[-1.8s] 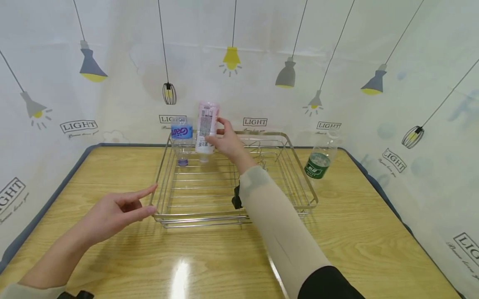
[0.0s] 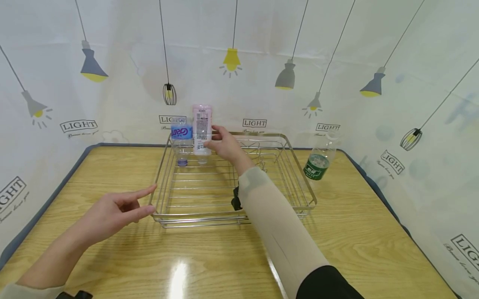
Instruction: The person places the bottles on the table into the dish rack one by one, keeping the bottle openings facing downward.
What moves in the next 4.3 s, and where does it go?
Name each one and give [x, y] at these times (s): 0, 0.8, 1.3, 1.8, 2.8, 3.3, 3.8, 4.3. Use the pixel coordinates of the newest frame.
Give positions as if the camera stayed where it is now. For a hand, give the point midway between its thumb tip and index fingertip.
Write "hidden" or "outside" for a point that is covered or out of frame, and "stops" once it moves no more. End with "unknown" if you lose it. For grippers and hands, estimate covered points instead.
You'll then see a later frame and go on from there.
right hand: [210, 135] [221, 117] [234, 106] [272, 121] [345, 137] [329, 149] [322, 150] [323, 147]

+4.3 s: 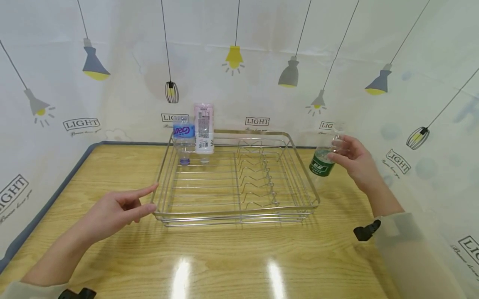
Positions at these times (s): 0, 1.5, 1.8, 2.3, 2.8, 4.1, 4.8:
green-label plastic bottle: [325, 157] [287, 139] [267, 142] [246, 146] [239, 153] [228, 146] [231, 151]
left hand: [162, 193] [161, 192] [172, 180] [215, 153] [232, 137] [202, 141] [204, 148]
right hand: [328, 146] [291, 128] [272, 131] [250, 134] [239, 140] [255, 154] [262, 151]

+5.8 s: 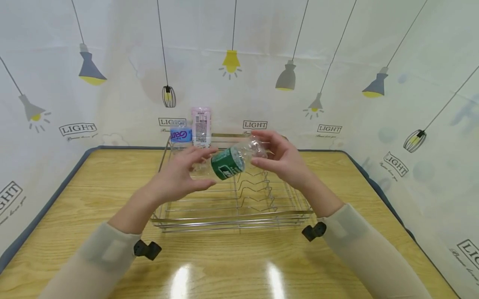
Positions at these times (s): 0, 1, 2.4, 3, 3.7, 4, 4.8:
green-label plastic bottle: [225, 164] [223, 147] [237, 129] [228, 115] [216, 109] [214, 111] [223, 130]
left hand: [218, 167] [218, 149] [176, 177] [163, 191] [161, 195] stops
right hand: [252, 148] [233, 148] [242, 129] [235, 113] [221, 108] [219, 110] [227, 127]

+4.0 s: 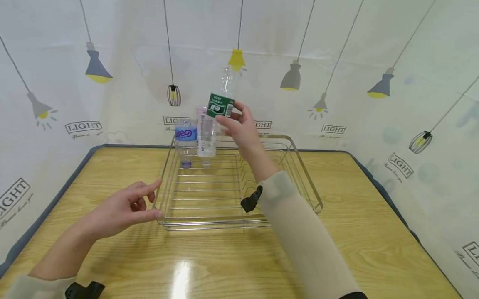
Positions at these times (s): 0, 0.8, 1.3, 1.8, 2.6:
green-label plastic bottle: [219, 110] [227, 130] stops
right hand: [225, 110] [232, 126] [231, 129] stops

